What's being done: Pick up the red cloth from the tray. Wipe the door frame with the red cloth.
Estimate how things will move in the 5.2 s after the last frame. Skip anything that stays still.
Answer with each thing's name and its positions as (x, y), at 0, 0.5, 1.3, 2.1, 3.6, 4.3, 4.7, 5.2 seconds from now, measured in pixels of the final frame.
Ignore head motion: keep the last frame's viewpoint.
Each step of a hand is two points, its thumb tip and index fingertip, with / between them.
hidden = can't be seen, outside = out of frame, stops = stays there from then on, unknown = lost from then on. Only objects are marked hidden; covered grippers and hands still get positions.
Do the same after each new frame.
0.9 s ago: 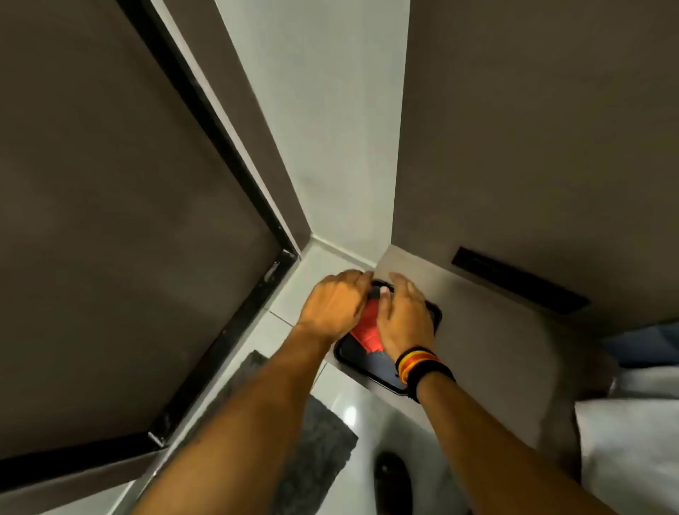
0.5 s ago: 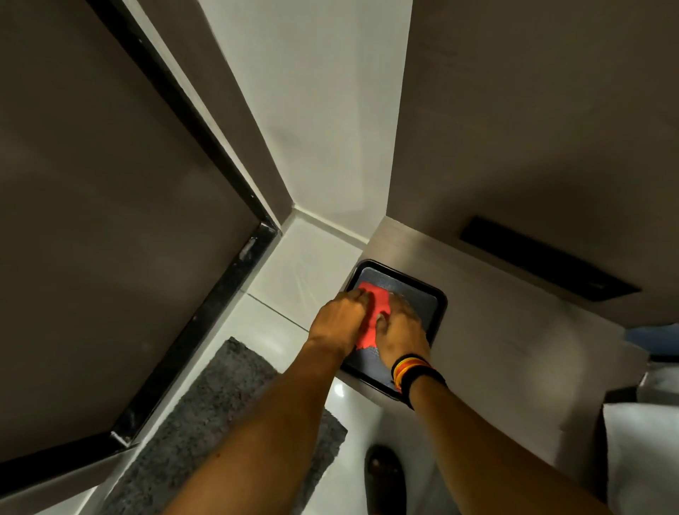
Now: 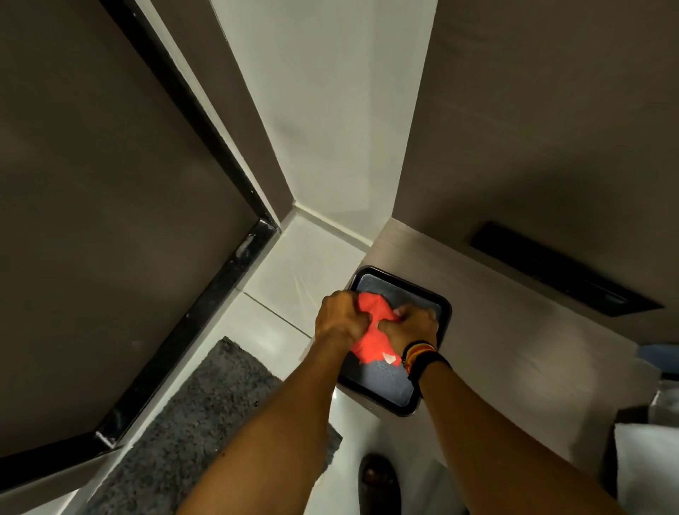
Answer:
red cloth: (376, 328) (204, 228) hidden hidden hidden hidden hidden hidden
left hand: (365, 317)/(360, 308) (189, 239)/(192, 210) unknown
right hand: (382, 325)/(391, 318) (244, 230)/(238, 204) unknown

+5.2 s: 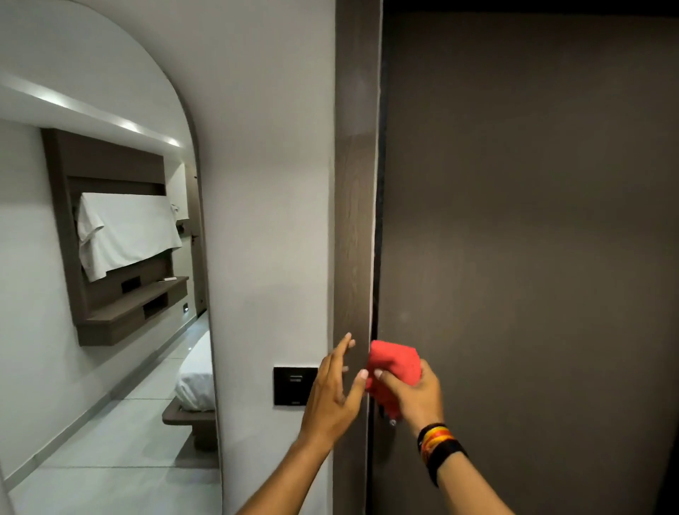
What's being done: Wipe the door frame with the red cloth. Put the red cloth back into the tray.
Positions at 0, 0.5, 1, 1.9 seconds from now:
red cloth: (393, 374) (654, 464) outside outside
left hand: (364, 371)/(351, 335) (608, 440)/(615, 435) outside outside
right hand: (377, 377)/(393, 368) (673, 471)/(676, 462) outside outside

